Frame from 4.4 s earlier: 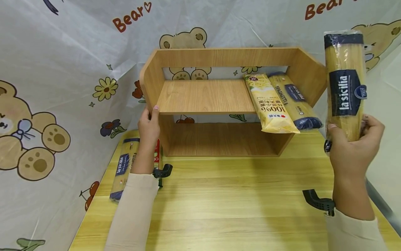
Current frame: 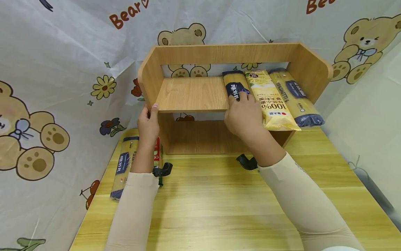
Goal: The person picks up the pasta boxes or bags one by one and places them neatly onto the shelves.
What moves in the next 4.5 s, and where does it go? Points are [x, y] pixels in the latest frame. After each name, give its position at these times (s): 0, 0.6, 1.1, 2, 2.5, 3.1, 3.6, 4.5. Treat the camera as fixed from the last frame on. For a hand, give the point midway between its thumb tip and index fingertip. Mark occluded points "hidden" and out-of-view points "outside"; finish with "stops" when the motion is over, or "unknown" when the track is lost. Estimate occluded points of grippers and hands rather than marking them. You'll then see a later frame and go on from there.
left hand: [150, 100] [150, 100] [150, 101] [138, 132] [127, 149] [122, 168] [122, 174] [122, 172]
right hand: [229, 101] [228, 102] [257, 93] [313, 71] [327, 67] [322, 70] stops

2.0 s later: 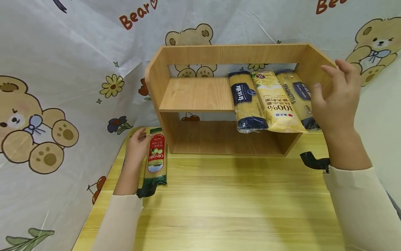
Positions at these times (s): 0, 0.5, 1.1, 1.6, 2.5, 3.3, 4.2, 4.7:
La Sicilia spaghetti bag with blue label: [131, 164] [131, 164] [133, 163] [134, 163] [133, 162] [131, 161] [131, 159] [129, 154]
left hand: [144, 130] [133, 147] [128, 165] [128, 171] [128, 169] [124, 167] [125, 165] [123, 162]
right hand: [322, 72] [336, 68] [332, 71] stops

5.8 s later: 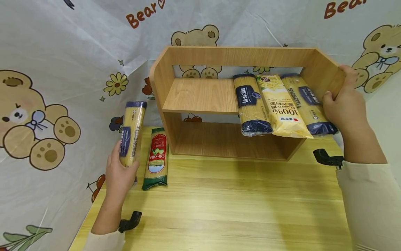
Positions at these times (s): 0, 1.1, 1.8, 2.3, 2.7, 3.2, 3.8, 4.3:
La Sicilia spaghetti bag with blue label: [130, 140] [140, 128] [162, 123] [170, 119] [173, 113] [180, 104] [188, 99] [191, 102]
left hand: [124, 150] [133, 143] [152, 138] [158, 133] [162, 126] [169, 116] [178, 107] [184, 106]

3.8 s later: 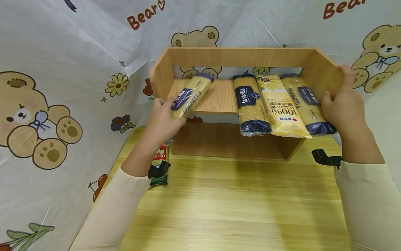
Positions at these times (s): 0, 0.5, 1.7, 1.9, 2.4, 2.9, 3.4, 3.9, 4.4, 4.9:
La Sicilia spaghetti bag with blue label: [187, 100] [191, 102] [191, 106] [193, 105] [203, 103] [215, 100] [225, 100] stops
left hand: [178, 107] [184, 106] [189, 129] [193, 129] [209, 124] [223, 119] [234, 118] [235, 118] [228, 117] [210, 124]

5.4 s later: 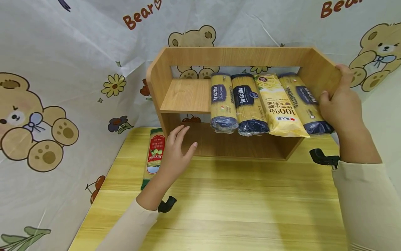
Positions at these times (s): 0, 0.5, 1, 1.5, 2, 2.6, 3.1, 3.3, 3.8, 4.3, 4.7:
green and red Olivoila pasta bag: [155, 157] [155, 157] [155, 157] [157, 155] [157, 155] [157, 154] [157, 154] [157, 154] [152, 151] [149, 145] [144, 136]
left hand: [191, 135] [175, 147] [162, 158] [157, 166] [155, 166] [152, 163] [150, 160] [150, 161] [146, 159] [144, 154] [140, 150]

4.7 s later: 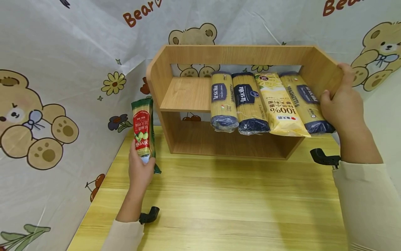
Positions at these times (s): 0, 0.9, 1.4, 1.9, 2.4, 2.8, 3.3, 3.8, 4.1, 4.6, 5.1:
green and red Olivoila pasta bag: [143, 135] [130, 117] [134, 112] [158, 112] [171, 115] [174, 115] [177, 109] [183, 103] [185, 106] [184, 109] [188, 106]
left hand: [140, 148] [133, 142] [138, 139] [153, 140] [164, 138] [167, 136] [167, 127] [175, 113] [178, 115] [179, 133] [185, 131]

